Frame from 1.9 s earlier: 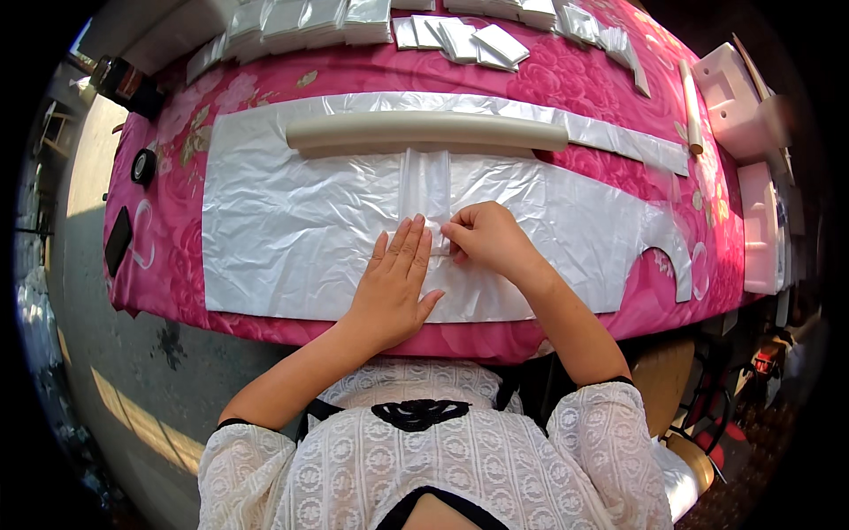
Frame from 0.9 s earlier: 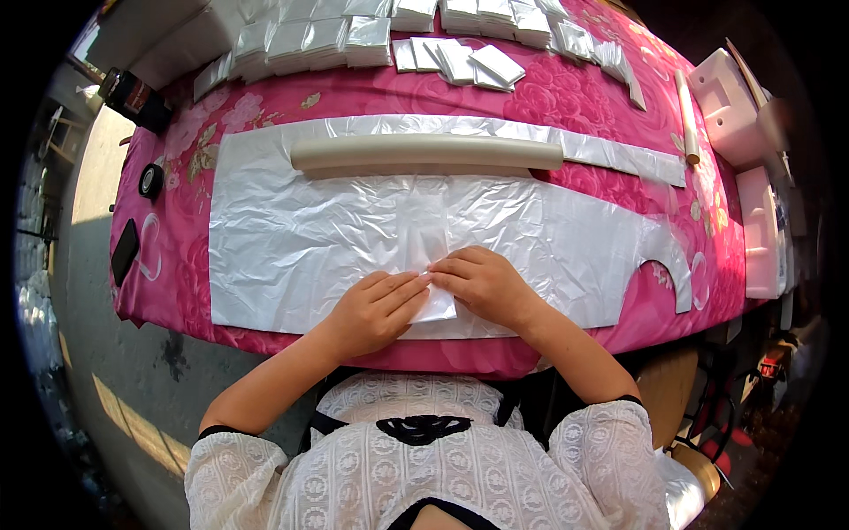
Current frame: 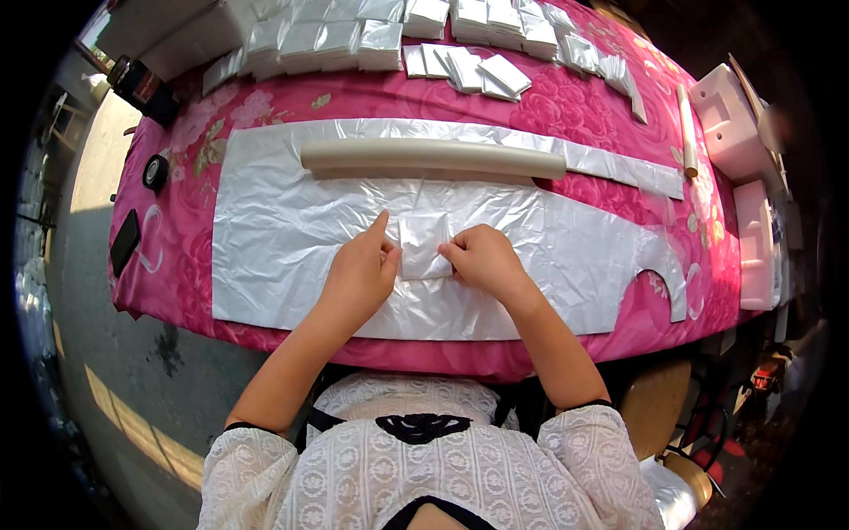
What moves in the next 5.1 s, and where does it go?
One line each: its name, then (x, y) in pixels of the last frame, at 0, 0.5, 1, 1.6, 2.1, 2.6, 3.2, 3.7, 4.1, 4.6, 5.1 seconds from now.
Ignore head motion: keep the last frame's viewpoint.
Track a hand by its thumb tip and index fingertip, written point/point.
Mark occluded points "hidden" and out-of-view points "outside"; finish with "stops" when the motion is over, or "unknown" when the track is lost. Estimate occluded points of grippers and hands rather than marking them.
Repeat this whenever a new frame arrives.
white roller tube: (432, 156) (432, 156) (432, 156) (432, 156) (432, 156) (432, 156) (432, 156) (432, 156) (437, 154) (454, 226) (488, 243)
thin white plastic apron: (424, 246) (427, 247) (424, 252) (456, 161) (479, 96) (529, 79) stops
thin white plastic apron: (352, 225) (352, 225) (352, 225) (352, 225) (352, 225) (352, 225) (352, 225) (352, 225) (352, 225) (352, 225) (530, 242)
left hand: (394, 255)/(384, 212) (449, 281)/(428, 219) (451, 290)/(418, 216) (346, 372)/(354, 368) (338, 307)/(344, 280) (414, 286)/(407, 266) (416, 299)/(411, 256) (415, 302)/(413, 263) (391, 381)/(393, 356) (475, 293)/(466, 222) (495, 314)/(505, 246)
right hand: (443, 245)/(453, 262) (445, 246)/(454, 261) (457, 269)/(467, 249) (320, 389)/(312, 339) (496, 107)/(495, 103) (385, 263)/(387, 225) (393, 339)/(411, 300) (394, 341)/(411, 318) (501, 170)/(512, 143) (503, 305)/(511, 260) (657, 261)/(663, 256)

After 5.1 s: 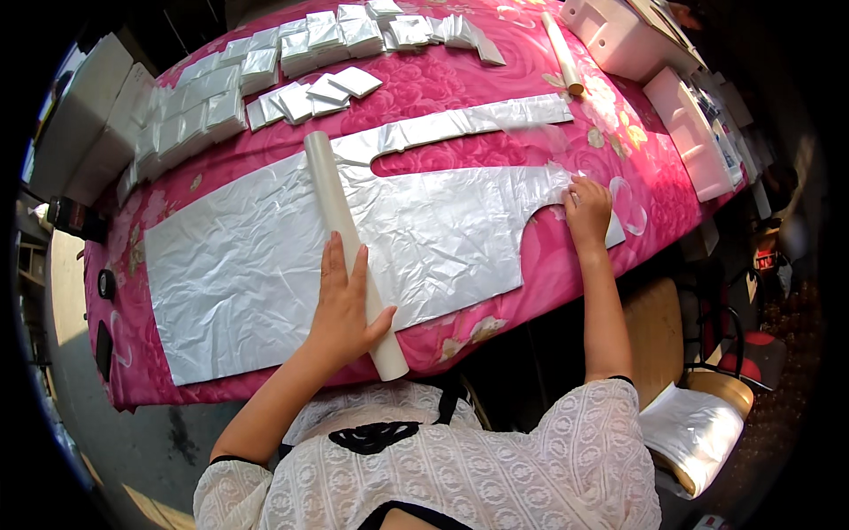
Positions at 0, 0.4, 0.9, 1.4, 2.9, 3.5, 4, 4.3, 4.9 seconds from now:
white roller tube: (350, 249) (348, 248) (363, 257) (375, 261) (375, 258) (281, 293) (224, 314) (184, 323) (185, 284)
thin white plastic apron: (398, 232) (400, 254) (283, 285) (269, 256) (270, 248) (231, 282) (208, 305) (181, 308) (172, 261)
left hand: (387, 311)/(362, 247) (342, 300)/(347, 287) (200, 317)/(205, 320) (293, 291)/(288, 250) (362, 299)/(347, 254) (220, 391)/(202, 365) (227, 419)/(208, 394) (228, 407)/(189, 391) (233, 400)/(241, 368)
right hand: (565, 193)/(570, 184) (351, 364)/(345, 331) (386, 372)/(417, 365) (401, 380)/(420, 375) (215, 329)/(194, 284) (263, 390)/(243, 363) (245, 323)/(214, 299) (172, 345)/(153, 323) (147, 282)/(167, 252)

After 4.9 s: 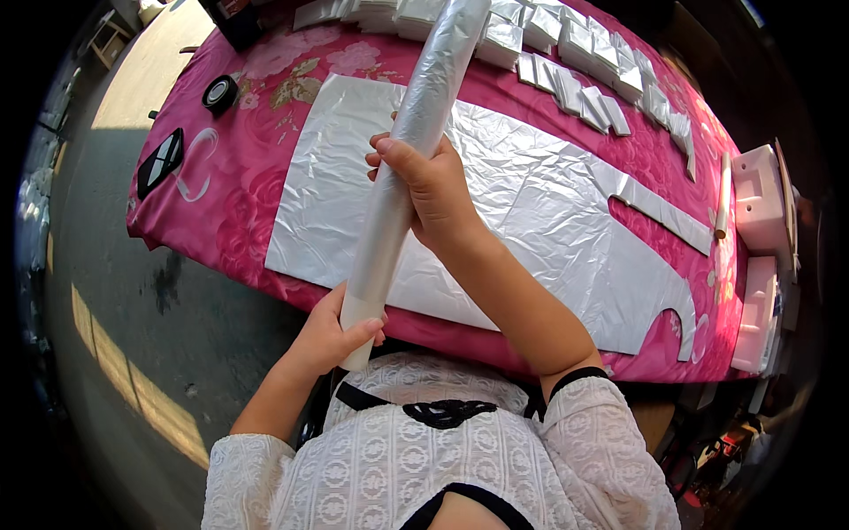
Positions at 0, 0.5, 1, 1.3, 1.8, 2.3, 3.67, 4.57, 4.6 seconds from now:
white roller tube: (403, 172) (478, 219) (462, 291) (448, 298) (446, 302) (464, 319) (557, 225) (526, 152) (526, 152)
thin white plastic apron: (414, 139) (499, 191) (489, 268) (481, 276) (497, 258) (533, 234) (516, 268) (506, 260) (507, 261)
left hand: (384, 334)/(385, 293) (439, 344)/(445, 312) (404, 364)/(415, 365) (400, 370)/(407, 364) (393, 359)/(396, 360) (374, 344)/(382, 307) (478, 360)/(507, 309) (458, 358)/(485, 342) (456, 356)/(481, 342)
right hand: (381, 140)/(393, 121) (473, 201)/(462, 182) (578, 170)/(568, 169) (546, 202)/(539, 214) (581, 195)/(579, 204) (607, 178)/(601, 183) (602, 281)/(608, 249) (546, 224)/(534, 196) (539, 248)/(524, 222)

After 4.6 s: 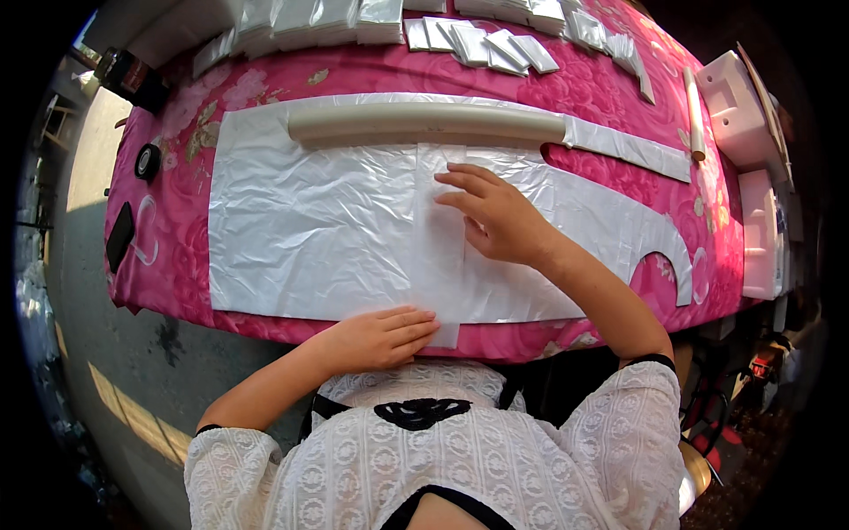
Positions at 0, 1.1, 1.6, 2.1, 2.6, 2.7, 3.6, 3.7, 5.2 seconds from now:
thin white plastic apron: (436, 244) (433, 212) (438, 198) (438, 195) (439, 271) (439, 270) (434, 222) (442, 222) (408, 333)
left hand: (408, 354)/(431, 336) (421, 257)/(398, 201) (440, 273)/(434, 219) (421, 238)/(435, 210) (411, 310)/(436, 273) (415, 298)/(429, 256) (452, 273)/(448, 214) (465, 268)/(439, 195) (373, 339)/(376, 319)
right hand: (469, 222)/(440, 199) (458, 230)/(455, 236) (458, 233)/(462, 202) (473, 219)/(455, 191) (466, 283)/(453, 271) (466, 278)/(454, 267) (453, 225)/(459, 245) (454, 226)/(460, 245) (429, 320)/(429, 311)

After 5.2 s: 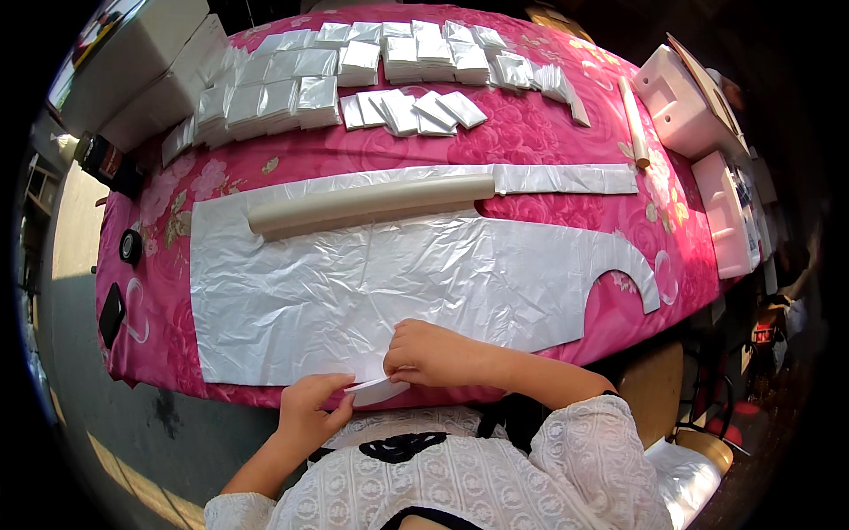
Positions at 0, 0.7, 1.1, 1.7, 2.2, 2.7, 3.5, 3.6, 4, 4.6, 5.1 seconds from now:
white roller tube: (373, 201) (373, 201) (415, 253) (450, 287) (463, 298) (465, 301) (451, 296) (450, 295) (457, 298) stops
thin white plastic apron: (377, 390) (469, 111) (476, 113) stops
thin white plastic apron: (378, 278) (378, 278) (378, 278) (464, 259) (504, 285) (499, 297) (501, 294) (492, 297) (379, 296) (356, 288) (356, 288)
left hand: (350, 398)/(350, 380) (357, 372)/(359, 352) (403, 355)/(397, 307) (474, 357)/(473, 309) (491, 354)/(491, 316) (399, 317)/(410, 330) (451, 314)/(469, 305) (427, 309)/(447, 301) (265, 309)/(275, 308) (177, 321)/(174, 306) (442, 316)/(441, 268)
right hand: (396, 376)/(396, 368) (459, 151)/(467, 129) (466, 328)/(468, 290) (623, 262)/(625, 250) (532, 321)/(536, 314) (467, 399)/(459, 381) (459, 409)/(477, 401) (459, 408)/(474, 402) (466, 409)/(476, 404) stops

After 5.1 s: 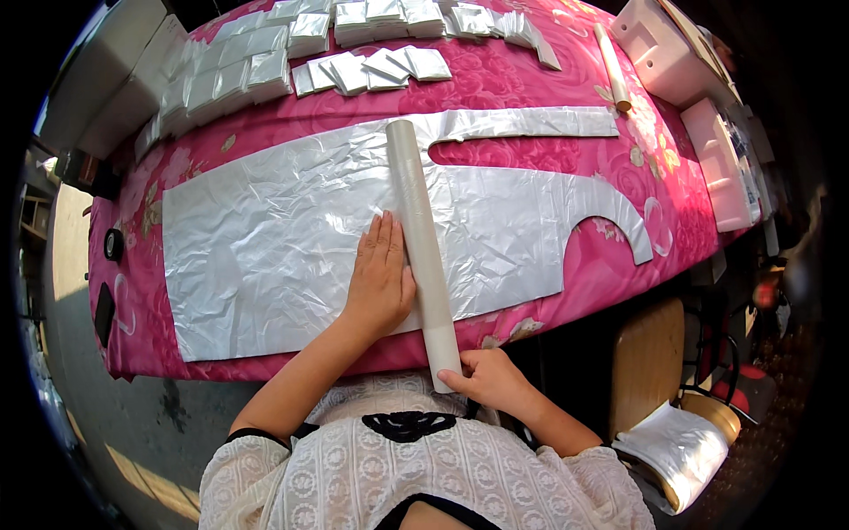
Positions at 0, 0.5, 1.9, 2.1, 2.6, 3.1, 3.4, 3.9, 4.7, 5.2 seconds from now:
white roller tube: (424, 252) (421, 251) (436, 249) (427, 249) (232, 294) (205, 292) (203, 266) (271, 255) (311, 313) (303, 334)
thin white plastic apron: (318, 249) (324, 244) (298, 245) (296, 248) (215, 271) (198, 263) (192, 234) (260, 217) (319, 278) (311, 294)
left hand: (405, 273)/(398, 222) (403, 275)/(393, 225) (288, 380)/(279, 355) (279, 384)/(269, 359) (236, 403)/(226, 382) (247, 386)/(216, 364) (227, 411)/(240, 362) (287, 393)/(305, 363) (279, 393)/(319, 393) (275, 402)/(318, 401)
right hand: (439, 376)/(454, 374) (443, 122)/(424, 139) (436, 273)/(418, 235) (434, 302)/(414, 248) (237, 353)/(209, 330) (184, 322)/(158, 292) (159, 291)/(180, 253) (226, 297)/(238, 278) (350, 150)/(353, 150) (330, 208)/(334, 213)

